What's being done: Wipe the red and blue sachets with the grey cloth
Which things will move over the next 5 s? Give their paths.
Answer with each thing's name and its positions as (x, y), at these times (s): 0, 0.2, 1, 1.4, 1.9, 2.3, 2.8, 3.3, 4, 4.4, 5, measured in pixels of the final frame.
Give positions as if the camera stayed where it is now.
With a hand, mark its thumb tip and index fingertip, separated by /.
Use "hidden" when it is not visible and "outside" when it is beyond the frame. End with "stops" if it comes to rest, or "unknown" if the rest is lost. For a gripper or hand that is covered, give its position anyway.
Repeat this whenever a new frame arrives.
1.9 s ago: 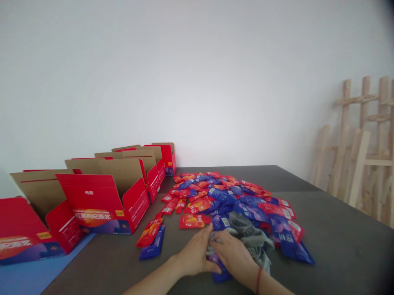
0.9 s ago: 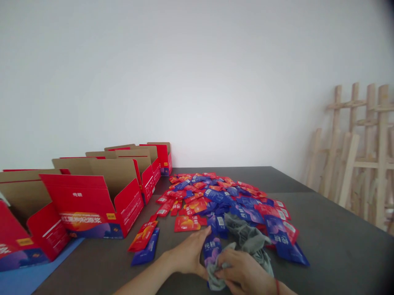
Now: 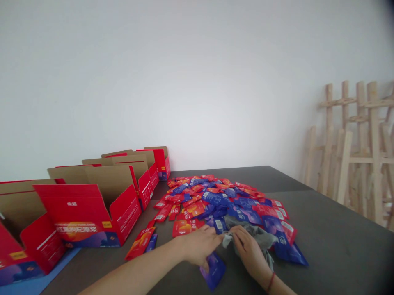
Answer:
grey cloth: (254, 239) (254, 239) (245, 242) (246, 240) (249, 240) (246, 237) (246, 239) (247, 238) (246, 230) (262, 235) (250, 236)
blue sachet: (212, 268) (214, 263) (210, 266) (211, 262) (213, 260) (219, 262) (142, 257) (142, 253) stops
red sachet: (163, 213) (163, 213) (163, 213) (163, 213) (163, 213) (163, 213) (163, 213) (165, 209) (198, 243) (210, 256) (216, 262)
left hand: (215, 273)/(225, 249) (213, 263)/(216, 263) (214, 286)/(210, 233) (216, 289)/(210, 232) (216, 283)/(211, 227) (210, 260)/(214, 224) (156, 232)/(168, 220) (161, 223)/(163, 216) (190, 237)/(194, 227) (208, 279)/(206, 242) (220, 268)/(216, 234)
right hand: (233, 234)/(227, 238) (233, 233)/(227, 236) (211, 257)/(206, 260) (220, 250)/(211, 248) (221, 246)/(214, 248) (220, 247)/(212, 246) (220, 245)/(215, 245) (219, 244)/(214, 245) (218, 233)/(214, 235) (231, 236)/(224, 234) (221, 250)/(209, 249)

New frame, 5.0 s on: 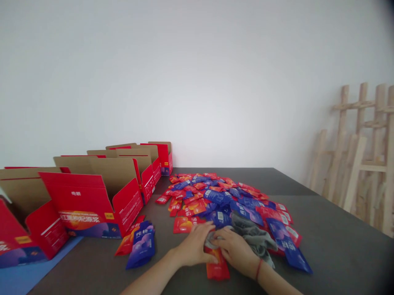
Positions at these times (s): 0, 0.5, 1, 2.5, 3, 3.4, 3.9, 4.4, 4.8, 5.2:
grey cloth: (252, 238) (253, 240) (252, 239) (261, 238) (262, 238) (261, 240) (253, 239) (249, 242) (248, 242) (249, 239)
red sachet: (216, 261) (216, 261) (215, 259) (220, 266) (197, 247) (204, 270) (220, 259) (218, 250) (217, 253) (221, 265)
left hand: (220, 267)/(217, 232) (219, 285)/(220, 237) (216, 292)/(219, 234) outside/(227, 258) (217, 285)/(216, 291) (206, 285)/(203, 241) (220, 279)/(218, 235) (218, 286)/(216, 231) outside/(216, 232) (215, 293)/(215, 236)
right hand: (222, 249)/(209, 248) (227, 252)/(214, 247) (236, 263)/(218, 261) (244, 249)/(228, 239) (245, 250)/(228, 240) (243, 250)/(227, 242) (224, 253)/(213, 248) (223, 267)/(216, 264) (220, 272)/(211, 272) (221, 262)/(212, 260)

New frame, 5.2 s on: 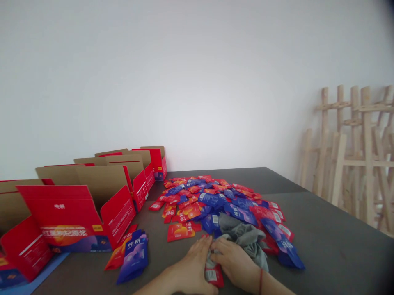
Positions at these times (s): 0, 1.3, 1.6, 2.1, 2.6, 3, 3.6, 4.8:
red sachet: (214, 270) (138, 255) stops
red sachet: (183, 231) (193, 234) (205, 249) (203, 244) (203, 248) (203, 247) (206, 261) (204, 257)
left hand: outside/(211, 240) (183, 242)/(189, 237) (204, 251)/(207, 234) (209, 281)/(206, 237) (211, 283)/(203, 229) (210, 283)/(203, 228) (206, 261)/(213, 256) (211, 289)/(207, 236)
right hand: (217, 267)/(208, 265) (232, 260)/(215, 256) (227, 251)/(211, 244) (206, 262)/(199, 259) (216, 270)/(207, 271) (206, 268)/(197, 257) (231, 245)/(219, 240) (214, 276)/(205, 274)

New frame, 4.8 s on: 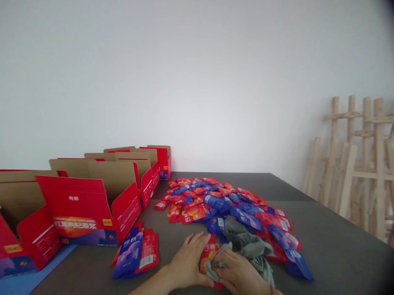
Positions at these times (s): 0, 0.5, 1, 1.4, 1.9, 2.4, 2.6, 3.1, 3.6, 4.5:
grey cloth: (245, 246) (244, 246) (250, 243) (250, 243) (249, 244) (250, 243) (250, 243) (261, 242) (262, 242) hidden
red sachet: (210, 259) (209, 259) (198, 247) (160, 243) (160, 238) stops
red sachet: (195, 214) (195, 214) (195, 214) (195, 214) (195, 214) (195, 214) (195, 214) (210, 229) (220, 262) (218, 270)
left hand: (216, 292)/(212, 239) outside/(211, 241) (191, 276)/(204, 248) (161, 229)/(171, 222) (174, 196)/(169, 194) (195, 198)/(189, 196) (199, 199)/(192, 196) (196, 225)/(201, 221) (217, 237)/(222, 229) outside/(211, 234)
right hand: (219, 279)/(209, 276) (217, 280)/(209, 280) (227, 250)/(218, 246) (227, 250)/(218, 247) (227, 253)/(219, 250) unknown

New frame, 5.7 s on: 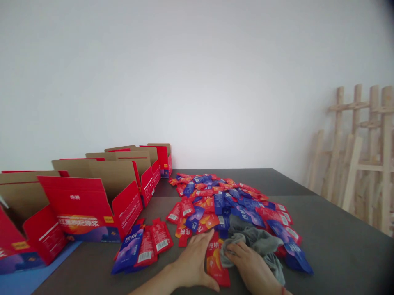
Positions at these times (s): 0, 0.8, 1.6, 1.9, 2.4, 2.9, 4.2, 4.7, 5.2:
blue sachet: (128, 252) (128, 252) (128, 252) (128, 252) (128, 252) (128, 252) (128, 252) (117, 252) (116, 254)
red sachet: (147, 248) (147, 248) (147, 248) (147, 248) (147, 248) (147, 248) (147, 248) (135, 238) (140, 244)
red sachet: (161, 236) (161, 236) (161, 236) (161, 236) (161, 236) (161, 236) (161, 236) (149, 221) (158, 225)
red sachet: (216, 262) (231, 243) (213, 248) (219, 265) (220, 276) (215, 267) (168, 270) (149, 261) hidden
left hand: outside/(214, 233) (217, 270)/(229, 257) (215, 271)/(216, 239) (215, 278)/(215, 263) outside/(217, 236) outside/(218, 236) (172, 286)/(185, 259) (165, 244)/(168, 233) (197, 207)/(191, 201)
right hand: (237, 261)/(223, 255) (240, 248)/(226, 237) (235, 248)/(220, 238) (232, 255)/(215, 251) (213, 271)/(205, 267) unknown

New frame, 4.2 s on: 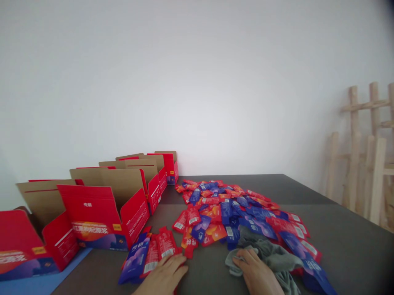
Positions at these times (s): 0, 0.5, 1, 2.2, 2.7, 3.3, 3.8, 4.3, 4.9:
grey cloth: (267, 257) (266, 256) (267, 255) (267, 254) (284, 252) (273, 252) (275, 251) (273, 250) (277, 250)
blue sachet: (135, 262) (125, 259) stops
red sachet: (151, 256) (142, 246) (147, 252) stops
red sachet: (167, 244) (156, 229) (165, 233) stops
red sachet: (174, 283) (156, 271) hidden hidden (159, 276) stops
red sachet: (189, 243) (189, 243) (189, 243) (189, 243) (229, 256) (242, 282) (245, 279) stops
left hand: outside/(192, 271) (172, 253)/(174, 242) (204, 215)/(198, 208) (208, 219)/(216, 207) (236, 285)/(235, 255) outside outside outside outside
right hand: (248, 270)/(232, 265) (248, 270)/(232, 266) (248, 270)/(231, 264) (245, 275)/(228, 265) (250, 234)/(240, 228) (247, 263)/(236, 262) (250, 263)/(236, 254) (241, 257)/(229, 250) (252, 255)/(238, 249)

